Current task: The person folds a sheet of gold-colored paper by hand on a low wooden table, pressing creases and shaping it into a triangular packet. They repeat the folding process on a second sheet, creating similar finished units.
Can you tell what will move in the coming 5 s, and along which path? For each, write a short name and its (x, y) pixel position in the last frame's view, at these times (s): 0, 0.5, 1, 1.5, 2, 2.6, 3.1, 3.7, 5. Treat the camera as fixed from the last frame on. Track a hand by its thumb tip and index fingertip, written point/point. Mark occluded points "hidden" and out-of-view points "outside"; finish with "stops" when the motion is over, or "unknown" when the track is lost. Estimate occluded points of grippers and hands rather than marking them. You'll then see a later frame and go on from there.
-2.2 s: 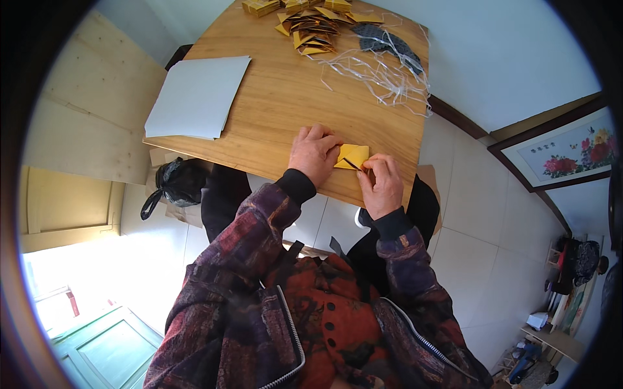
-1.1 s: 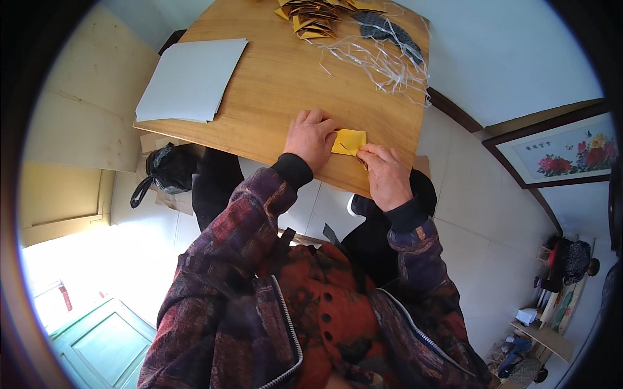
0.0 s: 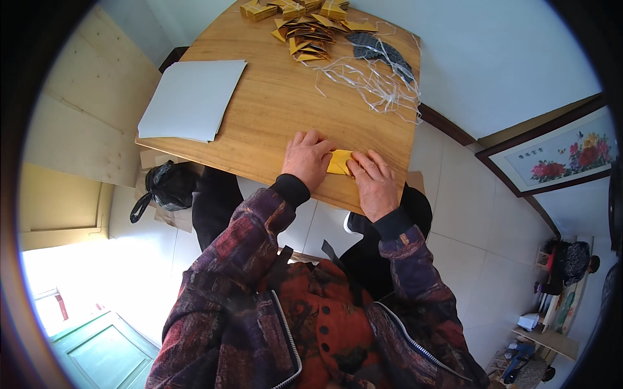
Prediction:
folded gold paper packet: (341, 162) (344, 166) (337, 161) (343, 161) (344, 162) (345, 161) (345, 161) (333, 158) (311, 51)
left hand: (328, 154)/(332, 148) (339, 175)/(344, 151) (346, 197)/(351, 155) (341, 196)/(344, 155) (339, 193)/(343, 155) (344, 193)/(344, 155) (340, 189)/(344, 155) (309, 168)/(311, 147) (292, 94)/(294, 91)
right hand: (359, 177)/(351, 163) (357, 177)/(349, 162) (357, 179)/(357, 155) (355, 182)/(357, 159) (354, 216)/(358, 187) (351, 184)/(357, 155) (348, 216)/(357, 187) (329, 190)/(343, 158) (362, 197)/(365, 181)

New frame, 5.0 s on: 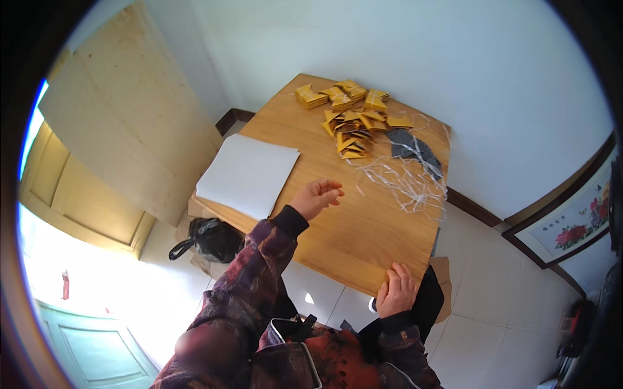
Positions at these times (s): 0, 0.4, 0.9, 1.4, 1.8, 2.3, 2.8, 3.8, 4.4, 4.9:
gold foil sheet with white back: (247, 175) (247, 175) (248, 172) (249, 171) (250, 169) (249, 167) (249, 166) (326, 224) (371, 252) (376, 249)
left hand: (336, 190)/(337, 186) (271, 224)/(264, 203) (266, 212)/(265, 208) (263, 209)/(262, 206) (264, 207)/(262, 205) (254, 198)/(255, 199) (256, 201)/(255, 198) (345, 267)/(344, 266) (377, 308)/(387, 287) (317, 271)/(335, 254)
right hand: (385, 284)/(390, 270) (391, 281)/(394, 268) (391, 280)/(394, 267) (390, 280)/(393, 267) (391, 280)/(393, 267) (391, 281)/(394, 267) (391, 281)/(394, 267) (383, 281)/(390, 264) (385, 292)/(387, 281) (398, 289)/(400, 286)

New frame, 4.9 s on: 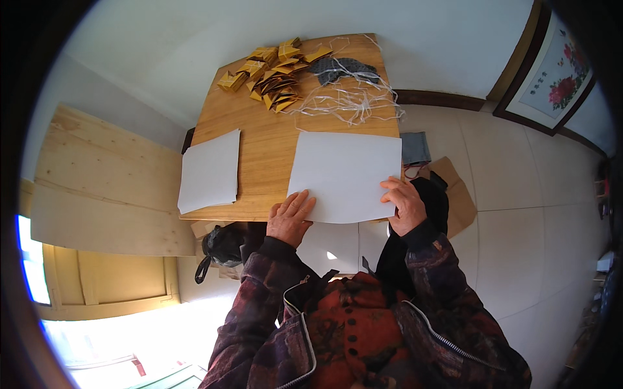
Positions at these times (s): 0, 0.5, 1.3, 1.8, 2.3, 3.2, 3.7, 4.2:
left hand: (307, 224)/(312, 200) (302, 229)/(305, 223) (285, 196)/(288, 196) (288, 192)/(283, 194) stops
right hand: (391, 206)/(388, 201) (398, 211)/(394, 205) (394, 182)/(403, 185) (396, 178)/(399, 163) stops

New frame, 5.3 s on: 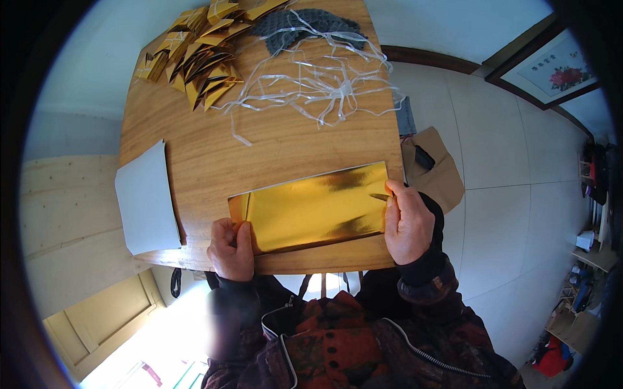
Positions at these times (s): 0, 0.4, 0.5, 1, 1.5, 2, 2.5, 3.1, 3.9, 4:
gold foil sheet with white back: (311, 208) (311, 209) (310, 209) (310, 209) (311, 207) (313, 196) (313, 192) (311, 191) (309, 195) (309, 195)
left hand: (244, 224)/(233, 223) (245, 225)/(233, 222) (245, 225)/(233, 222) (245, 225)/(233, 222) (249, 219)/(238, 217) (255, 207)/(237, 195) (256, 202)/(239, 188) (249, 204)/(235, 191) (246, 208)/(230, 191) (259, 210)/(246, 191)
right hand: (392, 200)/(391, 184) (392, 200)/(391, 183) (392, 200)/(391, 183) (392, 200)/(391, 182) (391, 200)/(392, 185) (384, 195)/(393, 170) (382, 192)/(390, 167) (376, 196)/(385, 170) stops

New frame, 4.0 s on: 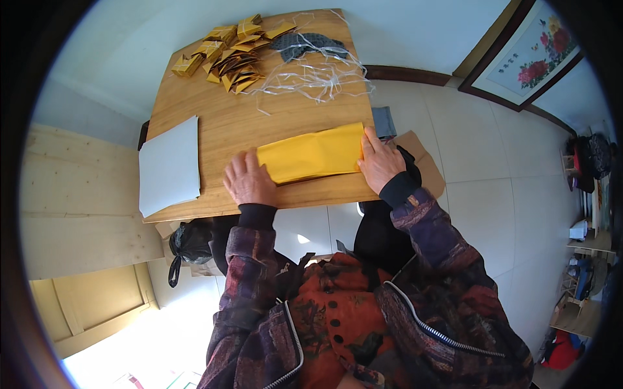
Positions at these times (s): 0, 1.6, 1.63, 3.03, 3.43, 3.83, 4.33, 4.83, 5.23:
gold foil sheet with white back: (309, 156) (307, 157) (306, 158) (308, 156) (306, 160) (311, 166) (310, 169) (303, 165) (301, 170)
left hand: (270, 165)/(262, 149) (351, 209)/(341, 167) (345, 211)/(336, 169) (295, 211)/(286, 175) (296, 214)/(283, 178) (298, 190)/(281, 157) (295, 193)/(276, 160) (330, 212)/(322, 171) (323, 216)/(325, 179)
right hand: (363, 163)/(367, 139) (360, 161)/(366, 137) (360, 162)/(366, 137) (334, 174)/(340, 143) (331, 171)/(336, 139) (337, 180)/(339, 144) (338, 180)/(339, 143) (351, 161)/(352, 129) (359, 192)/(360, 163)

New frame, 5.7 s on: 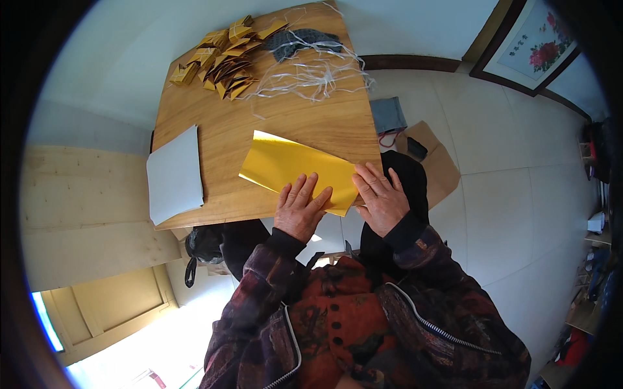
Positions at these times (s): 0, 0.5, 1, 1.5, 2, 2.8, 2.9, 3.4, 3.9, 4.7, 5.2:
gold foil sheet with white back: (302, 172) (295, 166) (294, 164) (294, 164) (295, 167) (296, 168) (296, 168) (295, 165) (296, 167) (295, 160) (295, 160)
left hand: (320, 210)/(328, 189) (309, 188)/(307, 188) (307, 183)/(300, 186) (309, 184)/(301, 187) (307, 185)/(298, 187) (306, 185)/(298, 187) (307, 185)/(299, 187) (307, 183)/(299, 185) (318, 206)/(317, 181) (307, 210)/(312, 186) (308, 208)/(312, 184)
right hand: (360, 208)/(356, 179) (362, 180)/(365, 173) (362, 173)/(370, 171) (361, 173)/(369, 167) (321, 227)/(321, 184) (323, 226)/(323, 185) (323, 225)/(323, 185) (326, 220)/(325, 184) (331, 214)/(325, 180) (377, 199)/(373, 163) (336, 221)/(329, 178)

